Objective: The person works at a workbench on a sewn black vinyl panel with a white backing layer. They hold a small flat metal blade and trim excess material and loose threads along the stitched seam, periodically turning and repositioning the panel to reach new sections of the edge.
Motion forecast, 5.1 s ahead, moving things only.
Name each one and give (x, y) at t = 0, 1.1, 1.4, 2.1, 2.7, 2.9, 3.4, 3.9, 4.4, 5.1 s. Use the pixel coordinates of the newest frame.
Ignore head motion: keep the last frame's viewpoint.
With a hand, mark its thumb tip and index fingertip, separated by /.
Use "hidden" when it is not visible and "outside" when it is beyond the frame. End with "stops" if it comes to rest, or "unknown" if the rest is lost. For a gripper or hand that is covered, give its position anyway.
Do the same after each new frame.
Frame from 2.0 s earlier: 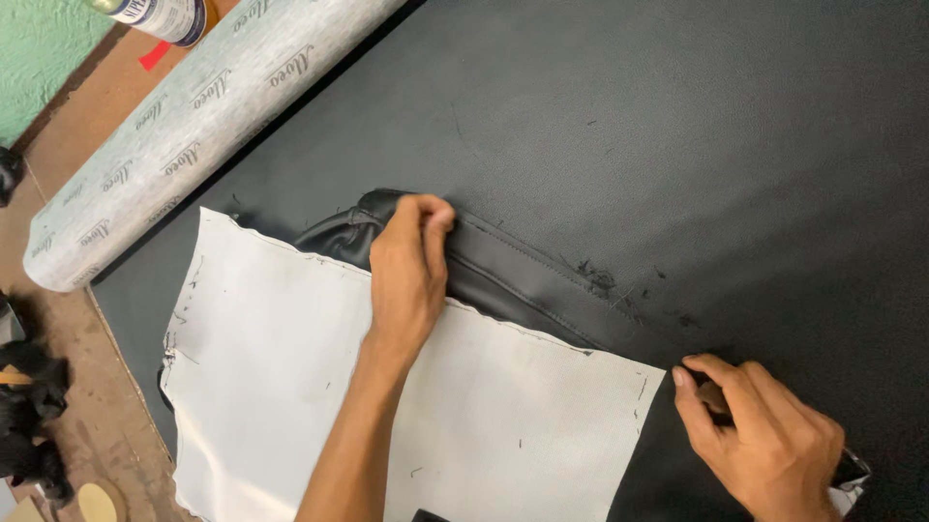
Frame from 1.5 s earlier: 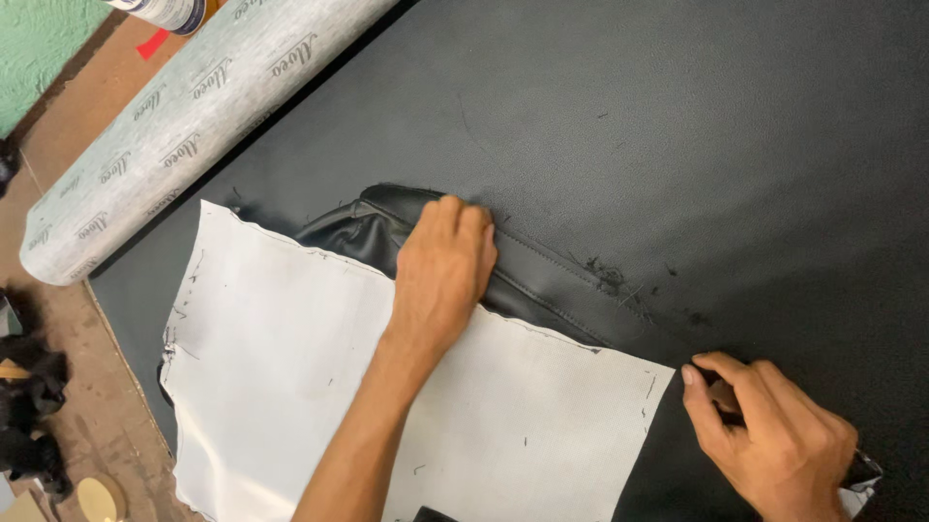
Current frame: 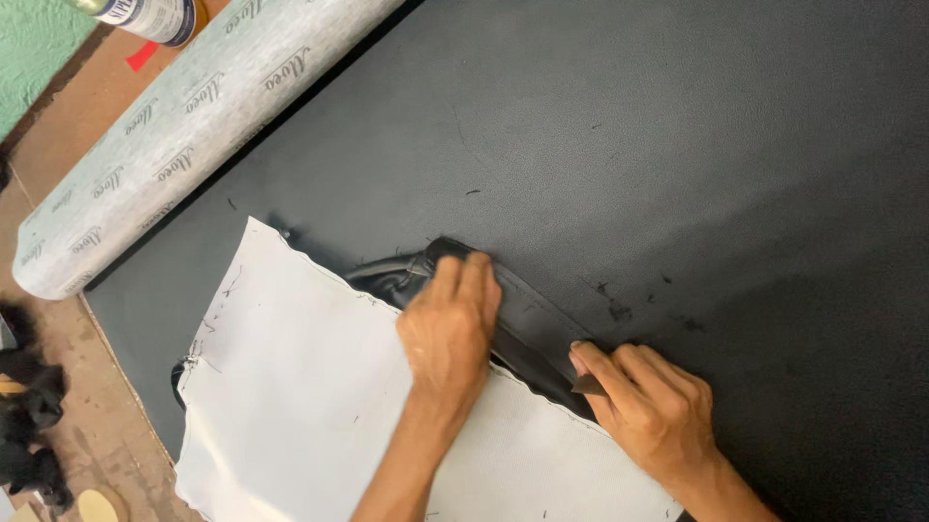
black vinyl panel with white backing: (457, 449) (458, 462) (455, 462) (454, 461) (452, 461) (454, 459) (456, 459) (454, 475) (430, 478) (377, 458)
small flat metal blade: (591, 384) (591, 382) (591, 382) (592, 384) (591, 383) (592, 382) (591, 382) (598, 380) (617, 372) outside
left hand: (483, 270)/(474, 255) (441, 253)/(431, 242) (431, 266)/(437, 249) (444, 267)/(436, 264) (369, 238)/(366, 238) (410, 230)/(404, 246) (396, 238)/(400, 234) (444, 368)/(437, 323) outside outside
right hand: (580, 368)/(582, 344) (579, 367)/(584, 342) (578, 365)/(584, 342) (579, 364)/(583, 344) (578, 366)/(584, 345) (580, 365)/(588, 341) (580, 364)/(585, 341) (583, 360)/(592, 342) (582, 353)/(593, 342) outside/(640, 503)

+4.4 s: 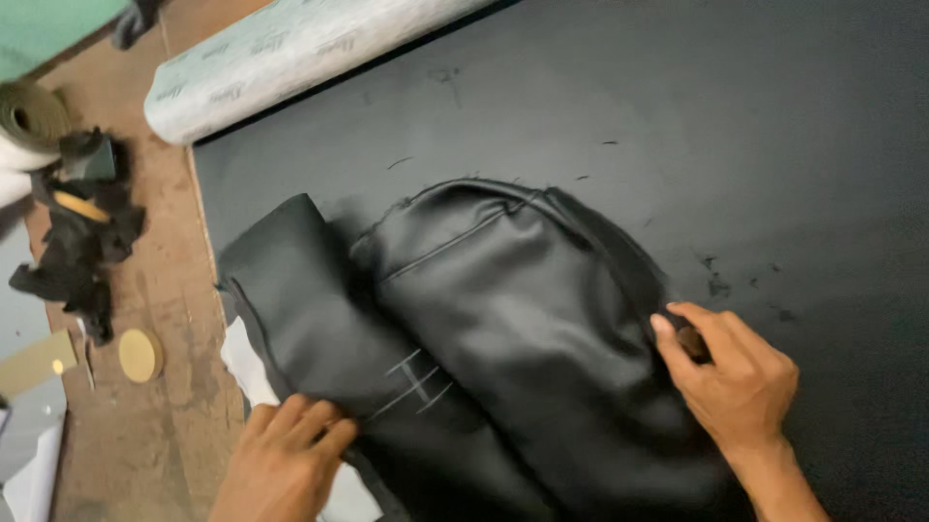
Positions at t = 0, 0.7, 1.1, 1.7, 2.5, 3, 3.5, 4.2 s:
black vinyl panel with white backing: (486, 391) (430, 365) (455, 372) (467, 406) (463, 396) (502, 383) (493, 392) (495, 394)
small flat metal blade: (692, 342) (719, 496) outside outside outside outside outside outside
left hand: (334, 450)/(348, 424) (237, 517)/(259, 474) outside outside (437, 483)/(452, 454) (552, 503)/(565, 492) outside outside/(407, 493)
right hand: (661, 318)/(676, 310) (671, 488)/(684, 464) outside outside outside outside outside outside

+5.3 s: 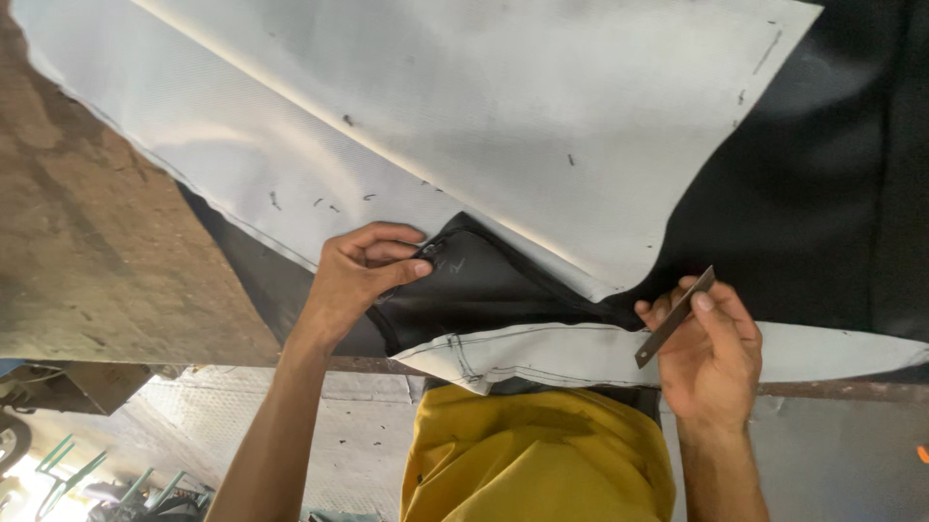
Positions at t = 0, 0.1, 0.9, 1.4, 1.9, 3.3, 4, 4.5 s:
black vinyl panel with white backing: (544, 116) (541, 119) (543, 123) (538, 131) (540, 139) (567, 99) (594, 83) outside
small flat metal blade: (675, 318) (702, 325) (730, 379) (721, 373) (723, 377) (729, 388) (695, 370) (783, 281)
left hand: (422, 268)/(421, 239) (428, 269)/(424, 237) (633, 362)/(663, 335) (588, 254)/(620, 151) (409, 203)/(396, 189) (658, 321)/(686, 309) outside outside
right hand: (703, 297)/(691, 287) (730, 307)/(716, 295) (751, 358)/(741, 343) (738, 347)/(723, 338) (751, 355)/(742, 342) (736, 353)/(723, 344) (703, 336)/(687, 345) (802, 246)/(786, 251)

